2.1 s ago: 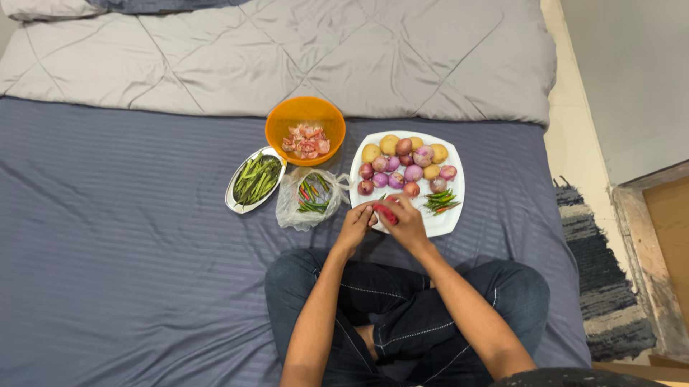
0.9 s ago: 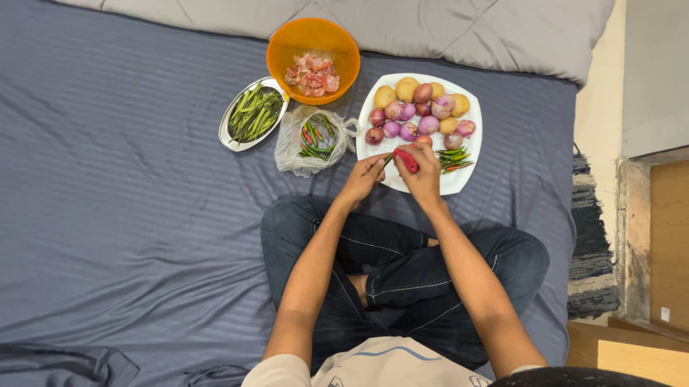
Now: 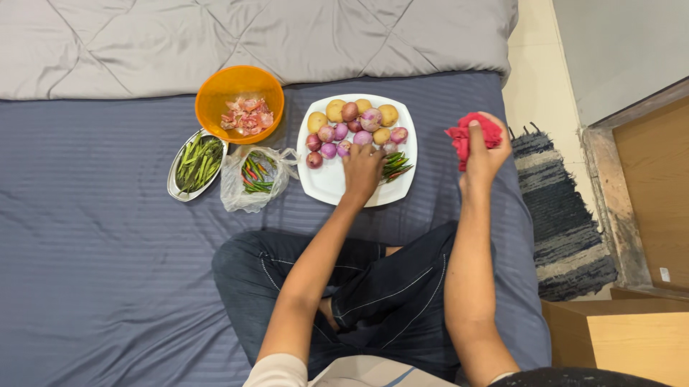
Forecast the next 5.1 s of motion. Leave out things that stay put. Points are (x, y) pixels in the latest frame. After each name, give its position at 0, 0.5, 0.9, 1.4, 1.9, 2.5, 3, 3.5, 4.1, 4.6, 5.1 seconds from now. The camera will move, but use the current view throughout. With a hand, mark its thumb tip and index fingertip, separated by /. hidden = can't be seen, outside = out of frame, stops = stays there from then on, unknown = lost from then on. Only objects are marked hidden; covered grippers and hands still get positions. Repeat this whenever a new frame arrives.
red cloth: (474, 135) (447, 135) (377, 151) (357, 162) (332, 175) (322, 183) (326, 179) (321, 183) (325, 181) (321, 187) (329, 175)
green chili: hidden hidden hidden hidden (298, 176) (320, 176) stops
left hand: (385, 160)/(384, 153) (330, 165)/(328, 161) (252, 180)/(252, 179) (255, 180)/(252, 180) (301, 178)/(302, 170) (315, 181)/(323, 175) (316, 181)/(322, 173) (316, 180)/(325, 174) (310, 177)/(316, 166) (313, 177)/(323, 172) (314, 179)/(323, 172)
right hand: (473, 119)/(478, 114) (450, 118)/(450, 113) (372, 137)/(371, 132) (349, 151)/(350, 144) (328, 176)/(325, 161) (315, 186)/(313, 174) (317, 182)/(317, 169) (315, 184)/(313, 171) (317, 182)/(316, 169) (316, 186)/(313, 173) (319, 176)/(318, 164)

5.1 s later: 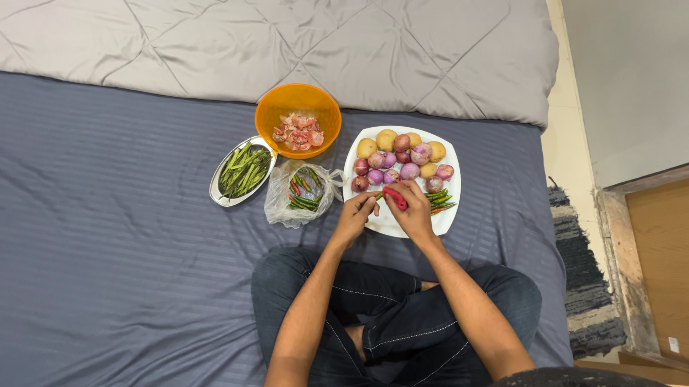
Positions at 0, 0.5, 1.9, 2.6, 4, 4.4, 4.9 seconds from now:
red cloth: (396, 198) (386, 207) (468, 167) (534, 171) (423, 186) (417, 186) (417, 187)
left hand: (374, 199)/(383, 193) (373, 198)/(383, 190) (387, 204)/(387, 197) (460, 204)/(458, 200) (306, 187)/(303, 187) (312, 188)/(307, 184) (313, 182)/(305, 176)
right hand: (385, 198)/(388, 186) (381, 204)/(383, 192) (464, 158)/(470, 151) (534, 157)/(539, 152) (411, 191)/(414, 169) (406, 194)/(409, 173) (404, 192)/(410, 171)

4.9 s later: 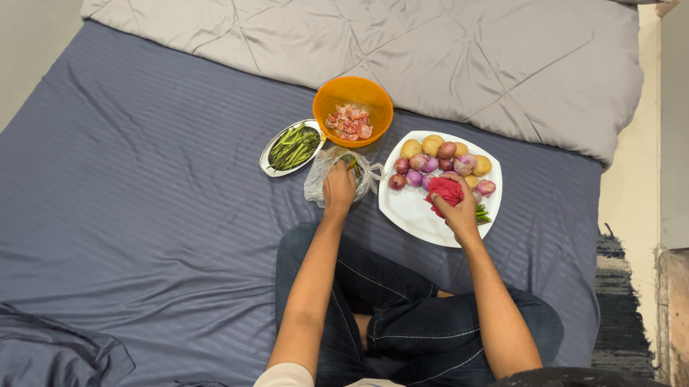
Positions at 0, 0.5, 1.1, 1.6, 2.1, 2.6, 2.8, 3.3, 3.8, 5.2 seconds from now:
red cloth: (445, 193) (418, 198) (421, 198) (415, 200) (422, 195) (414, 199) (422, 194) (412, 200) (422, 194) (416, 198)
left hand: (349, 172)/(343, 166) (394, 193)/(399, 187) (403, 198)/(412, 193) (403, 196)/(413, 191) (404, 194)/(414, 191) (401, 193)/(410, 192) (401, 192)/(410, 194) (402, 192)/(409, 186) stops
right hand: (432, 196)/(441, 177) (411, 201)/(414, 186) (412, 197)/(416, 185) (410, 200)/(416, 185) (413, 197)/(419, 184) (410, 198)/(413, 185) (413, 195)/(418, 182) (405, 202)/(411, 188) (413, 196)/(418, 182) (408, 201)/(413, 187)

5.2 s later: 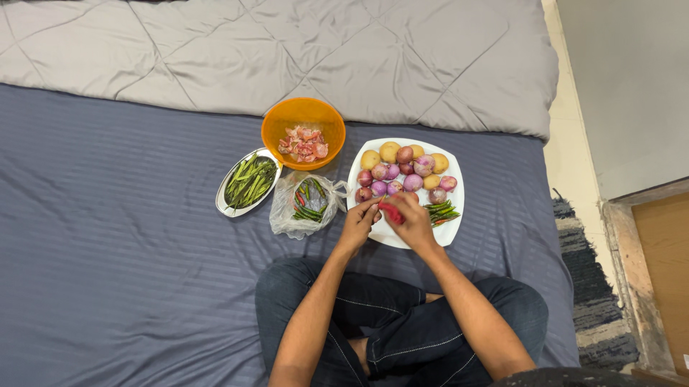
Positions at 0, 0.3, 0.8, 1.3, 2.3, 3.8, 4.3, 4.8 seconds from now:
red cloth: (391, 212) (392, 214) (401, 207) (469, 180) (526, 182) (400, 210) (394, 215) (392, 217)
orange-red chili: (381, 201) (383, 201) (381, 207) (394, 210) hidden hidden hidden hidden
left hand: (376, 206)/(385, 198) (378, 207)/(387, 200) (379, 212)/(383, 202) (392, 215)/(390, 210) (455, 225)/(451, 213) (362, 208)/(364, 200) (377, 215)/(383, 207) (378, 214)/(382, 207)
right hand: (383, 216)/(385, 201) (385, 217)/(386, 203) (391, 209)/(393, 196) (460, 177)/(466, 169) (523, 169)/(528, 162) (395, 206)/(395, 195) (388, 213)/(390, 202) (384, 217)/(385, 205)

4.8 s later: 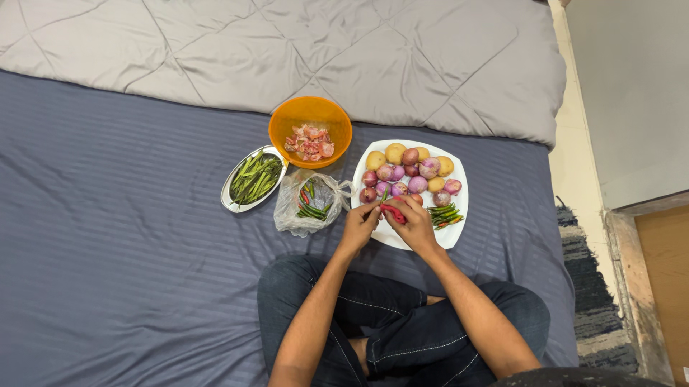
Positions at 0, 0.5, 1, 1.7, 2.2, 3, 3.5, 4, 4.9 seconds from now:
red cloth: (394, 213) (397, 209) (394, 210) (391, 213) (403, 207) (537, 184) (537, 180) (412, 209) (399, 213)
green chili: (384, 198) (386, 197) (386, 198) (385, 199) (385, 207) (438, 210) hidden hidden hidden
left hand: (380, 210)/(385, 203) (381, 208)/(390, 202) (381, 210)/(389, 200) (381, 212)/(387, 201) (380, 212)/(389, 202) (435, 215)/(435, 209) (470, 214)/(466, 207) (405, 203)/(395, 190) (314, 200)/(316, 202)
right hand: (386, 213)/(388, 201) (389, 209)/(391, 196) (389, 209)/(391, 195) (385, 213)/(387, 200) (392, 208)/(393, 197) (538, 170)/(539, 163) (542, 166)/(540, 160) (425, 185)/(405, 187) (395, 204)/(391, 193)

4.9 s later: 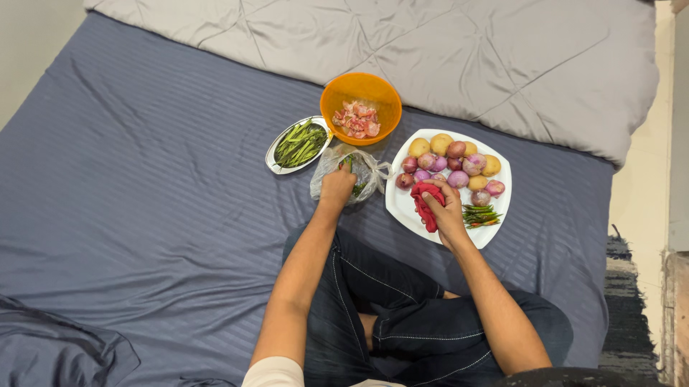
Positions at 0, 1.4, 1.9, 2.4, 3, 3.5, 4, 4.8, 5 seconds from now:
red cloth: (426, 203) (413, 199) (421, 195) (444, 184) (414, 194) (422, 192) (426, 191) (430, 192) (424, 194)
left hand: (347, 180)/(348, 182) (401, 192)/(408, 191) (401, 192)/(402, 190) (400, 189)/(403, 182) (401, 190)/(411, 189) (403, 196)/(410, 185) (408, 199)/(414, 190) (404, 196)/(417, 188) (404, 195)/(417, 186)
right hand: (424, 193)/(423, 183) (410, 199)/(411, 186) (408, 198)/(416, 184) (428, 185)/(436, 173) (410, 198)/(410, 187) (412, 196)/(414, 184) (419, 190)/(422, 180) (420, 192)/(422, 181) (416, 196)/(418, 186)

